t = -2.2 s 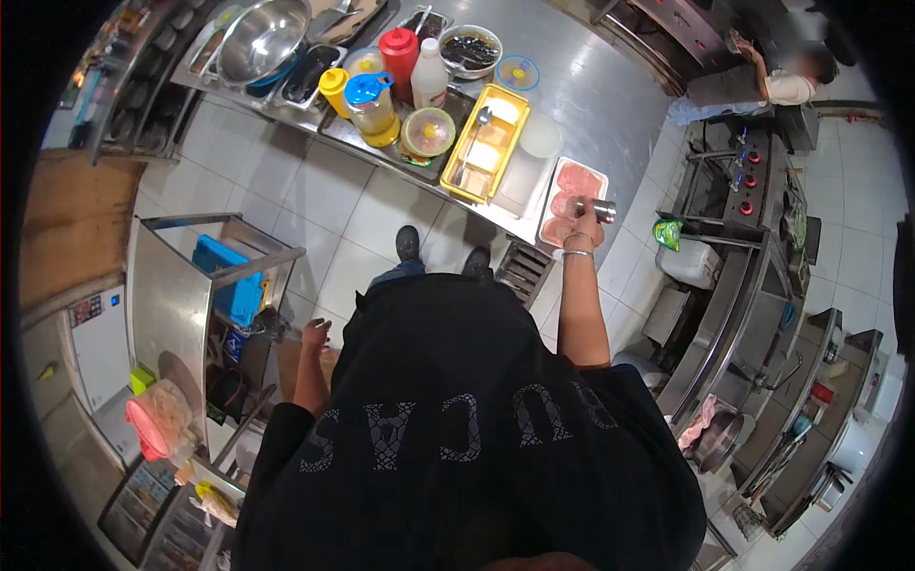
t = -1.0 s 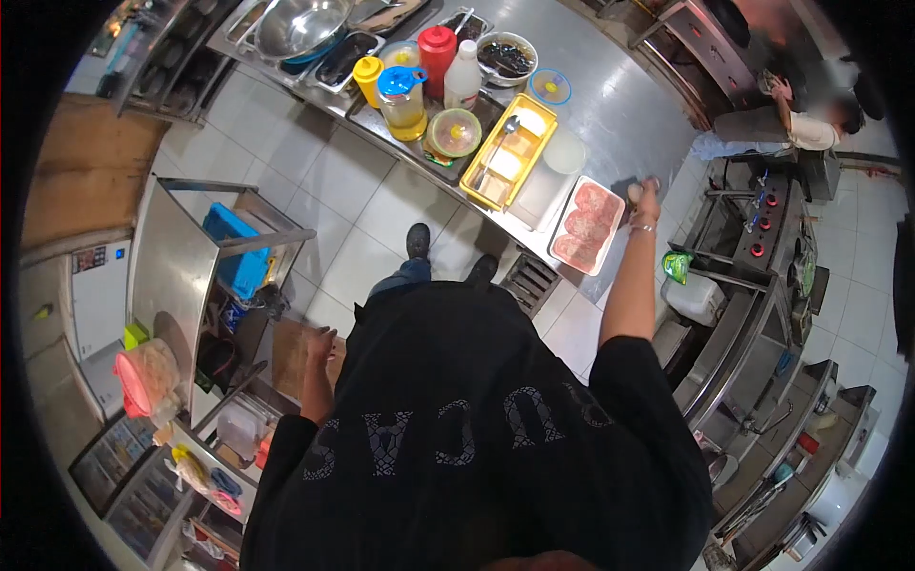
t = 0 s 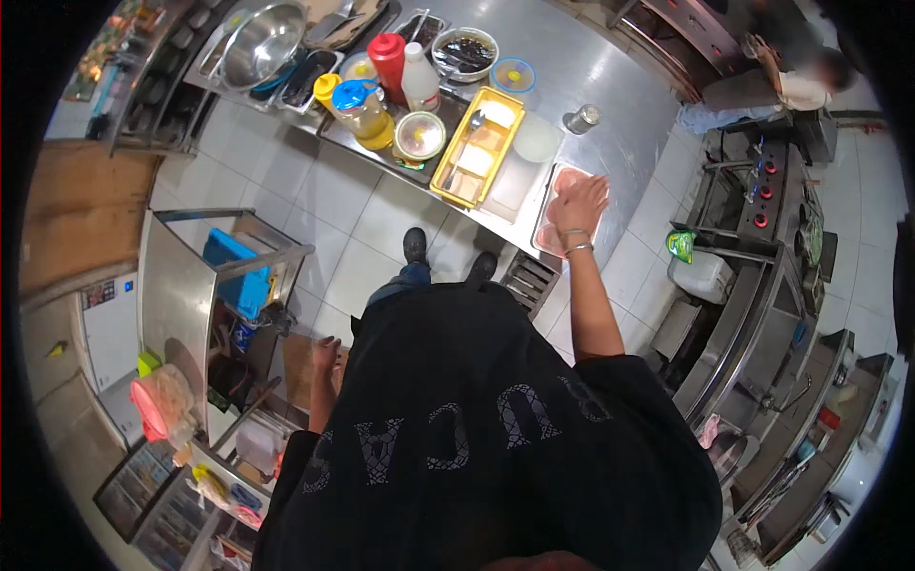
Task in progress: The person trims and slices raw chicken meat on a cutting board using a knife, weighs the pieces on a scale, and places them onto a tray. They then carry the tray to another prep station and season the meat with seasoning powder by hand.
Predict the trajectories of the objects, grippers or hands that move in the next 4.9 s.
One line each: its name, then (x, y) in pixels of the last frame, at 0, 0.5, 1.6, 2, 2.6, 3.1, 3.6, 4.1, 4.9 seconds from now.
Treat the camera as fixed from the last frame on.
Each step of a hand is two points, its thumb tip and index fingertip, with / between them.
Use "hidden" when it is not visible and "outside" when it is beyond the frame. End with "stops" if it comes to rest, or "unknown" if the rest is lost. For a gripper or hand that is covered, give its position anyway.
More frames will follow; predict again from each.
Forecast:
left hand: (341, 341)/(336, 334) (335, 332)/(330, 327) (342, 320)/(336, 310) (339, 323)/(334, 316) (335, 321)/(329, 315) (334, 311)/(330, 303) (336, 315)/(332, 309) stops
right hand: (567, 182)/(603, 176) (550, 187)/(573, 171) (544, 217)/(575, 200) (535, 218)/(565, 197) (544, 237)/(579, 221) (534, 244)/(569, 230) (541, 242)/(577, 231) (539, 246)/(575, 234) (566, 249)/(576, 252)

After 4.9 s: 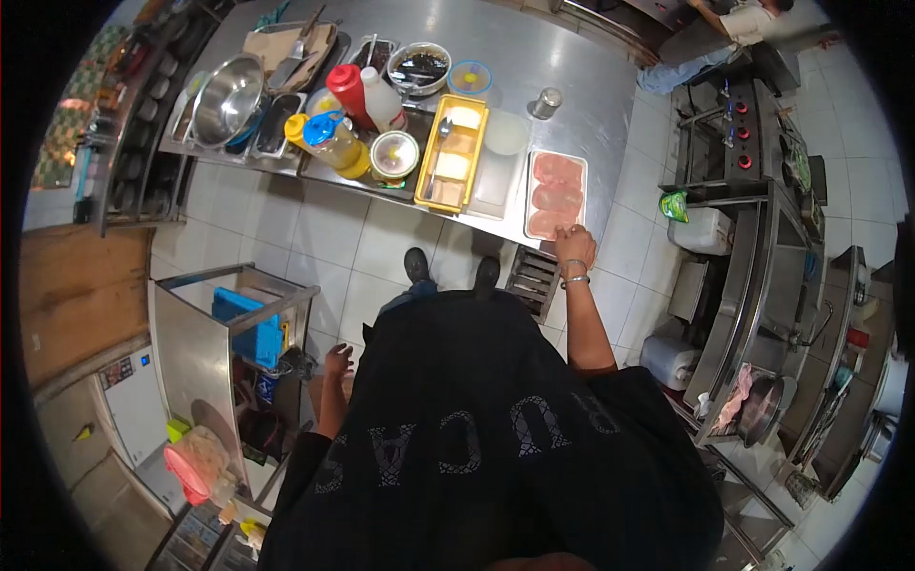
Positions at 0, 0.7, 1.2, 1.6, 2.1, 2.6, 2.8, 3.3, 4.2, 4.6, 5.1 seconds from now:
raw chicken slice: (556, 198) (556, 198) (556, 198) (556, 198) (550, 199) (581, 203) (560, 205) (550, 199) stops
left hand: (353, 348)/(347, 343) (347, 342)/(342, 338) (350, 345)/(346, 341) (351, 353)/(346, 348) (353, 353)/(349, 349) (355, 351)/(350, 348) (356, 352)/(352, 348) (357, 364)/(352, 359) (360, 369)/(355, 365) (362, 368)/(356, 365) (369, 380)/(367, 376)
right hand: (559, 231)/(569, 233) (563, 221)/(574, 220) (558, 218)/(565, 218) (569, 209)/(570, 203) (562, 204)/(572, 201) (588, 191)/(599, 187) (571, 187)/(577, 183) (574, 178)/(577, 175) (579, 158)/(588, 163) (564, 170)/(564, 167) (495, 118)/(493, 113)

